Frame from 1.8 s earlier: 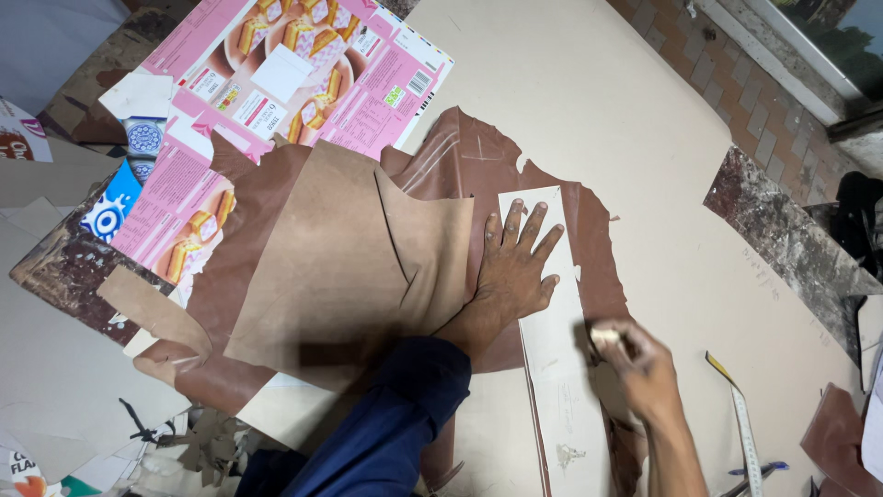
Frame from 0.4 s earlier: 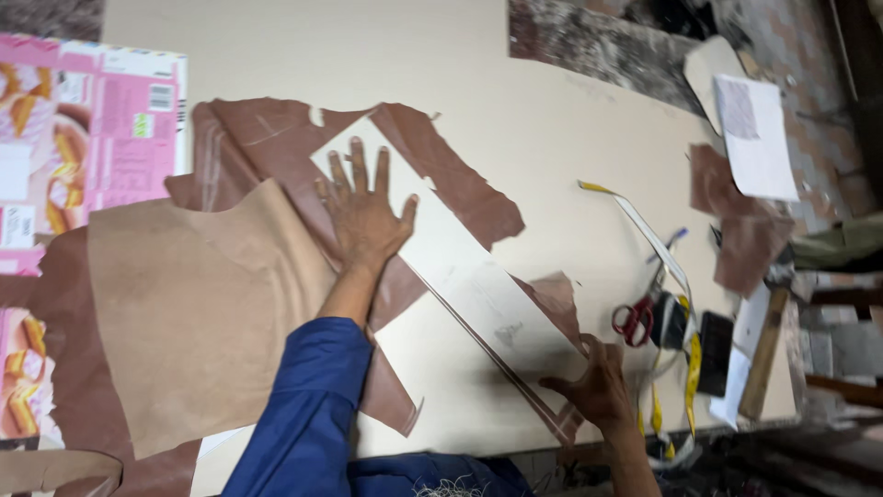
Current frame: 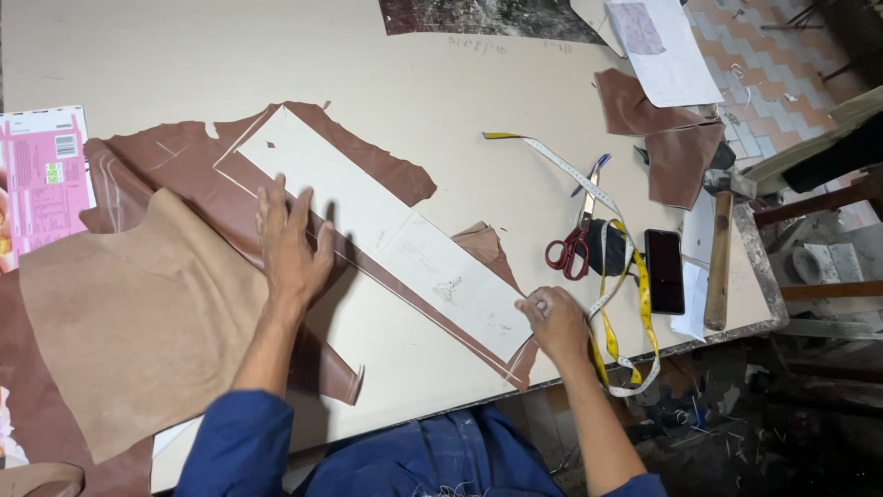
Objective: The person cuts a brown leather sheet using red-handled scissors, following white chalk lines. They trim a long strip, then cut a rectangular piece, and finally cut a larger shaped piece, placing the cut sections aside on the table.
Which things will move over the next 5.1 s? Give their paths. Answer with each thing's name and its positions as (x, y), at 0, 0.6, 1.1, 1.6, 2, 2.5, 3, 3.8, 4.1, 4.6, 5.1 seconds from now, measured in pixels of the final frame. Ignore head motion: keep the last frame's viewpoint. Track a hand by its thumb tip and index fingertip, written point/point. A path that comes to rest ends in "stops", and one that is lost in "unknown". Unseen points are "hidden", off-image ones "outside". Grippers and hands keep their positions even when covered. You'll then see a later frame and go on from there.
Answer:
red-handled scissors: (578, 235) (578, 235) (570, 247) (608, 361) (577, 342) (574, 345) (552, 329) (495, 287) (491, 282) (476, 272) (444, 254)
long white cardboard template: (396, 232) (562, 139) stops
left hand: (329, 227)/(310, 189) (468, 307)/(416, 276) (527, 358)/(520, 332) (522, 353)/(519, 345) (527, 356)/(527, 346) (528, 356)/(529, 345) (528, 357)/(528, 346) (527, 360)/(526, 349) (527, 361)/(525, 350) (524, 367)/(523, 353) (516, 365)/(517, 353)
right hand: (516, 303)/(531, 298) (607, 189)/(628, 172) (562, 254)/(570, 251) (625, 388)/(630, 398) (586, 369)/(600, 378) (585, 376)/(608, 386) (554, 356)/(577, 365) (499, 311)/(526, 323) (489, 311)/(527, 315) (473, 296)/(509, 302) (440, 274)/(473, 285)

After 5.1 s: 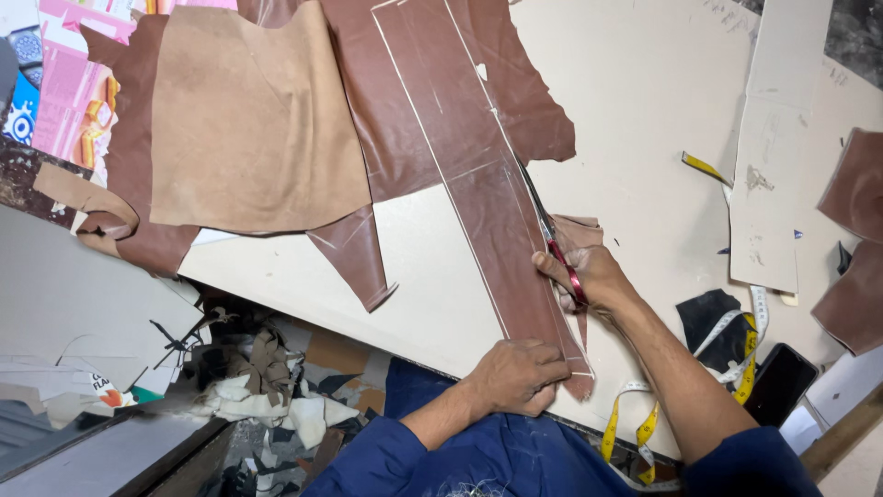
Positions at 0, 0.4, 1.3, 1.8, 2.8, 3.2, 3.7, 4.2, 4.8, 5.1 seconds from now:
red-handled scissors: (549, 235) (535, 200) (506, 138) (495, 109) (471, 52) (475, 60) (468, 265) (460, 235) (451, 193) (437, 167)
large brown leather sheet: (283, 131) (283, 131) (283, 131) (283, 131) (283, 131) (283, 131) (277, 139) (273, 135) (267, 131) (263, 131)
left hand: (551, 387)/(560, 377) (541, 387)/(560, 378) (540, 388)/(548, 390) (550, 386)/(561, 388) (545, 373)/(559, 374) (521, 345)/(537, 344) (410, 194)/(411, 181) (411, 191)/(408, 181) stops
right hand: (533, 252)/(557, 283) (520, 228)/(532, 240) (492, 158)/(521, 187) (478, 132)/(513, 159) (458, 71)/(490, 104) (468, 92)/(487, 122) (487, 284)/(483, 316) (457, 257)/(469, 285) (441, 212)/(462, 242) (423, 182)/(448, 217)

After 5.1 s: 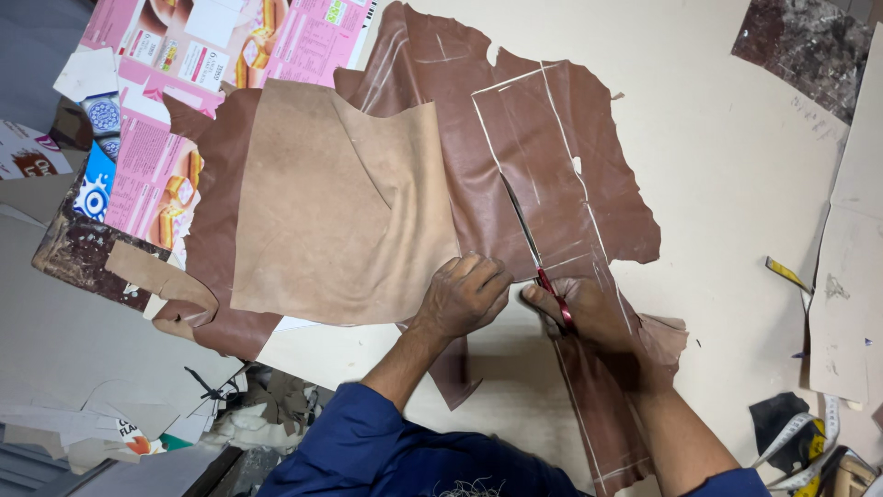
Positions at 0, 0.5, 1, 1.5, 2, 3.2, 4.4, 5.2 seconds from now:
red-handled scissors: (539, 269) (523, 226) (513, 190) (502, 169) (470, 110) hidden (534, 362) (617, 487)
large brown leather sheet: (345, 207) (345, 207) (343, 207) (342, 211) (331, 211) (317, 191) stops
chalk-outlined leather strip: hidden hidden hidden hidden (560, 220) hidden (717, 387) (673, 308)
left hand: (505, 285)/(504, 279) (505, 283)/(506, 278) (502, 286)/(497, 284) (465, 278)/(465, 272) (371, 263)/(375, 247) (571, 429)/(569, 422) (523, 336)/(532, 332) (527, 231)/(515, 226)
right hand: (524, 285)/(548, 322) (511, 246)/(531, 280) (499, 208)/(530, 237) (494, 177)/(511, 214) (476, 93)/(461, 136) unknown

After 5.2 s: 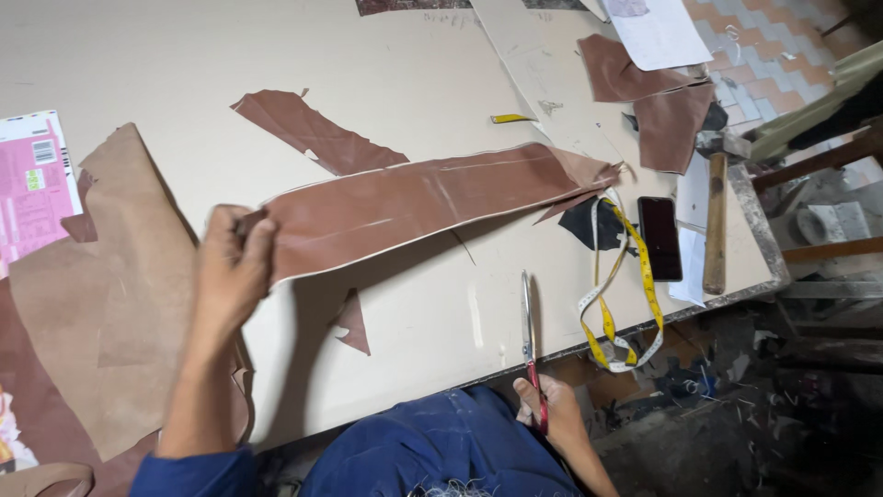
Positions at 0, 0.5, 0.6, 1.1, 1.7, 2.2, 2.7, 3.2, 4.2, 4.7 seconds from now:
red-handled scissors: (530, 356) (507, 346) (502, 347) (524, 367) (523, 360) (522, 348) (526, 322) (581, 299) (545, 309) (517, 311)
chalk-outlined leather strip: (421, 204) (279, 261) (275, 263) (320, 307) (324, 305) (323, 307) (321, 305) (326, 300) (340, 294) (337, 291)
left hand: (267, 229)/(260, 233) (308, 267)/(306, 255) (387, 256)/(390, 239) (476, 322)/(477, 316) (475, 323)/(476, 315) (477, 323)/(477, 316) (451, 315)/(447, 291) (442, 379)/(434, 392) (491, 319)/(498, 320) (495, 322)/(501, 324)
right hand: (517, 381)/(523, 402) (501, 376)/(510, 390) (500, 375)/(509, 389) (520, 394)/(524, 420) (515, 382)/(520, 407) (514, 367)/(516, 391) (525, 344)/(532, 370) (604, 308)/(624, 319) (572, 327)/(590, 319) (541, 330)/(558, 320)

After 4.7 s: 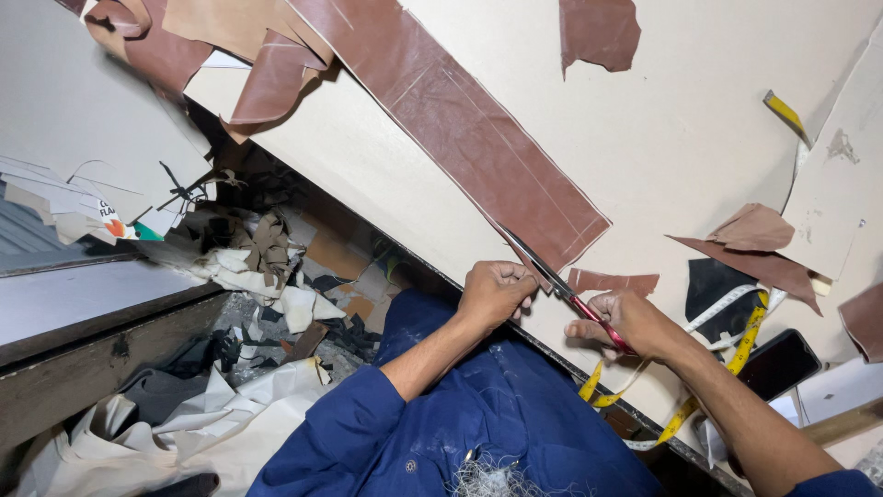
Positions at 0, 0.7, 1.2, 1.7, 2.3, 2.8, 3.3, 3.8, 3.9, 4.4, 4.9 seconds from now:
red-handled scissors: (566, 293) (518, 244) (487, 214) (555, 227) (690, 168) stops
chalk-outlined leather strip: (448, 110) (451, 114) (443, 97) (440, 101) (477, 104) (430, 53) (443, 83) (469, 153) (495, 181) (664, 258) (688, 246)
shaped brown leather panel: (865, 320) (865, 320) (865, 320) (865, 320) (865, 320) (865, 320) (865, 320) (865, 320) (865, 320) (865, 320) outside
left hand: (534, 281)/(537, 288) (538, 287)/(535, 293) (545, 288)/(541, 299) (489, 305)/(485, 299) outside outside (373, 18)/(355, 7) (411, 95)/(406, 87) (437, 128)/(438, 120) (632, 211)/(634, 200) (642, 184)/(627, 167)
right hand: (563, 329)/(584, 340) (530, 277)/(552, 296) (507, 248)/(534, 270) (565, 265)/(582, 277) (628, 239)/(637, 243) (485, 78)/(517, 50) (509, 148)/(537, 156) (557, 234)/(567, 232) (587, 268)/(598, 266) (776, 343)/(782, 339) (837, 301)/(853, 300)

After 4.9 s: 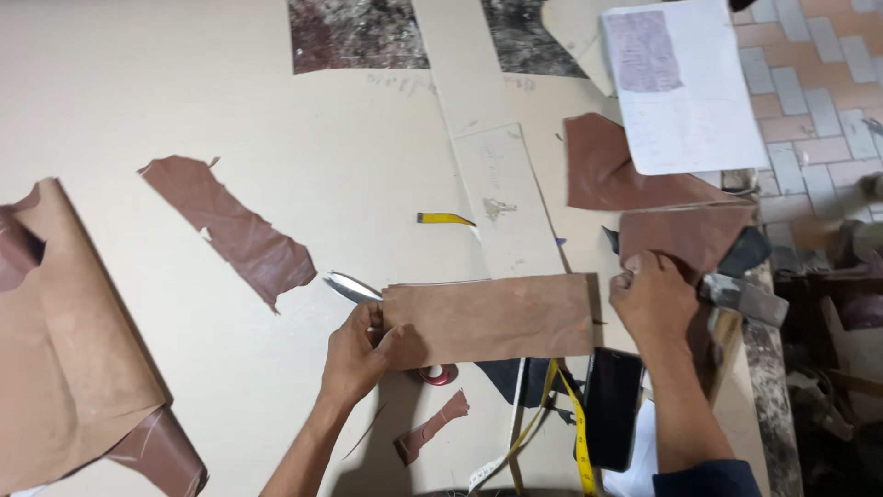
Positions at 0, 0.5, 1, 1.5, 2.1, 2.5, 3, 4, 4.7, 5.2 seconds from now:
red-handled scissors: (359, 290) (359, 290) (359, 290) (359, 290) (359, 290) (359, 290) (455, 338) (425, 329) (412, 298) (420, 303)
chalk-outlined leather strip: (490, 320) (551, 304) (551, 304) (545, 299) (466, 302) (345, 387) (376, 271) hidden (574, 55) (574, 55)
long ragged leather offcut: (230, 231) (230, 231) (230, 231) (230, 231) (230, 231) (230, 231) (230, 231) (230, 231) (230, 231) (261, 260)
shaped brown leather panel: (655, 204) (489, 288) (346, 382) (417, 312) (357, 371) (305, 364) (394, 333) hidden (534, 88) (534, 88)
left hand: (399, 327)/(386, 317) (302, 334)/(372, 319) (255, 404)/(316, 382) (389, 353)/(379, 345) (309, 415)/(315, 398) (276, 438)/(306, 417) (358, 235)/(353, 216) unknown
right hand: (621, 275)/(633, 263) (421, 384)/(422, 379) (369, 357)/(363, 341) (576, 291)/(596, 276) (502, 260)/(514, 235) (305, 492)/(313, 440) (444, 366)/(461, 337) (436, 374)/(450, 340) (422, 344)/(433, 311) (453, 365)/(463, 343)

